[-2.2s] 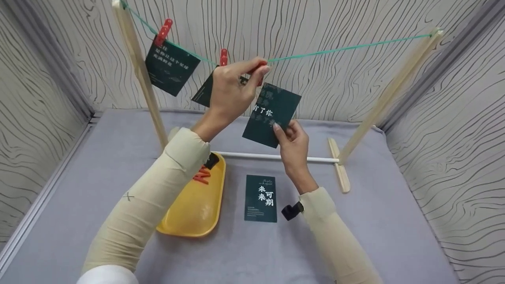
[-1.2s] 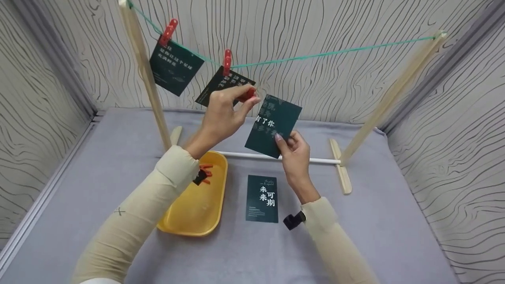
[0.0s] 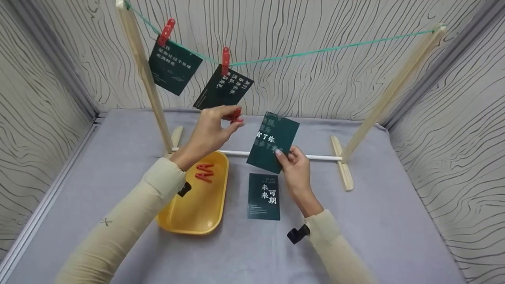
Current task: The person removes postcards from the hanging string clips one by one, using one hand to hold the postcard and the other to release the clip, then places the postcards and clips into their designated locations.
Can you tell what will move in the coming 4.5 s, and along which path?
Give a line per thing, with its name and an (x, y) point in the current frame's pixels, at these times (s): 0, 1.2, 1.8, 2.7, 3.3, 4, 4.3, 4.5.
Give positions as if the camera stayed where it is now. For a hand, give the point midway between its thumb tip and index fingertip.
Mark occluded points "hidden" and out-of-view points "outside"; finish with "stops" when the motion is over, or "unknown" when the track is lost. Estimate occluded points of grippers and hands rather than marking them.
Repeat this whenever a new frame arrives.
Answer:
dark green postcard reading 有了你: (273, 142) (274, 165) (270, 171) (266, 186) (265, 191) (264, 193) stops
red clothespin: (236, 116) (224, 142) (219, 153) (211, 163) (208, 168) (209, 178) stops
left hand: (249, 123) (238, 150) (232, 163) (228, 172) (226, 179) (221, 189) stops
right hand: (284, 156) (285, 176) (281, 183) (278, 195) (278, 200) (276, 201) stops

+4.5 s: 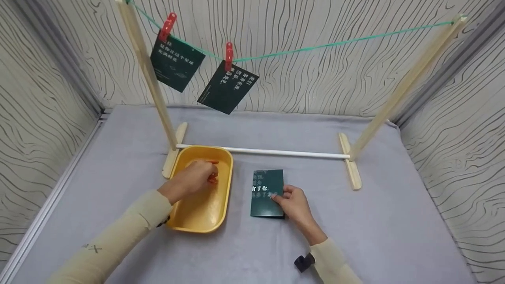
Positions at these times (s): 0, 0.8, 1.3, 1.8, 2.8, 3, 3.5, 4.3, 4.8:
left hand: (223, 187) (225, 190) (224, 190) (223, 190) (221, 191) (223, 191) (227, 187) (232, 169) (229, 154)
right hand: (280, 202) (281, 202) (283, 201) (284, 201) (285, 201) (286, 199) (284, 187) (277, 175) (273, 169)

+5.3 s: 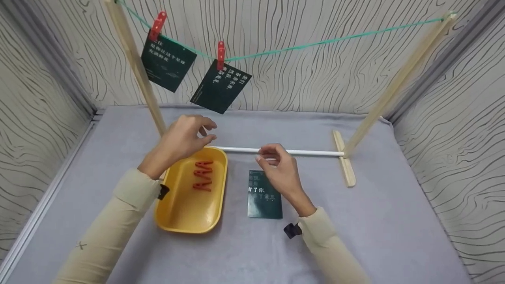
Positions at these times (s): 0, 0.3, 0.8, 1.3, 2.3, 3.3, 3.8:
left hand: (223, 140) (223, 131) (223, 122) (222, 105) (222, 83) (228, 56) (229, 53)
right hand: (264, 160) (261, 155) (255, 151) (247, 145) (239, 127) (238, 122) (237, 119)

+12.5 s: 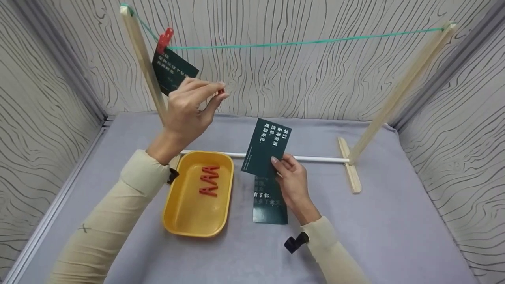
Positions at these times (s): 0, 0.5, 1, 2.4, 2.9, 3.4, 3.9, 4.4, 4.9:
dark green postcard with white vertical text: (267, 148) (269, 152) (270, 156) (269, 173) (270, 180) (274, 184) (270, 194) stops
red clothespin: (221, 92) (224, 108) (224, 118) (223, 146) (218, 155) (213, 163) (213, 172) (212, 179) (212, 184)
left hand: (233, 98) (236, 117) (238, 128) (237, 156) (234, 165) (228, 173) (225, 185) (226, 190) (227, 196)
right hand: (278, 163) (281, 167) (281, 171) (282, 185) (283, 192) (288, 195) (282, 203) stops

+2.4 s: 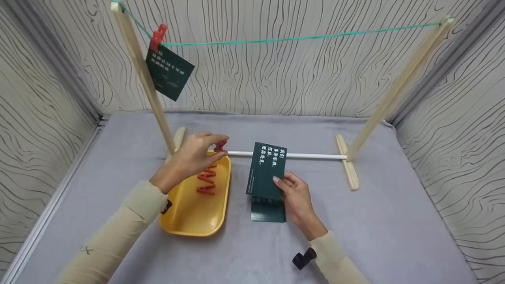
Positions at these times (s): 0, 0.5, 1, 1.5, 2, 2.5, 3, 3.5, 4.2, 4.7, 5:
dark green postcard with white vertical text: (267, 171) (268, 178) (272, 182) (268, 192) (269, 194) (268, 194) stops
red clothespin: (220, 145) (215, 154) (211, 162) (211, 171) (210, 178) (210, 183) (211, 191) hidden hidden hidden hidden
left hand: (235, 155) (231, 164) (226, 172) (223, 184) (223, 189) (225, 195) (221, 200) (221, 196) (222, 204) stops
right hand: (280, 183) (281, 189) (286, 193) (280, 201) (281, 203) stops

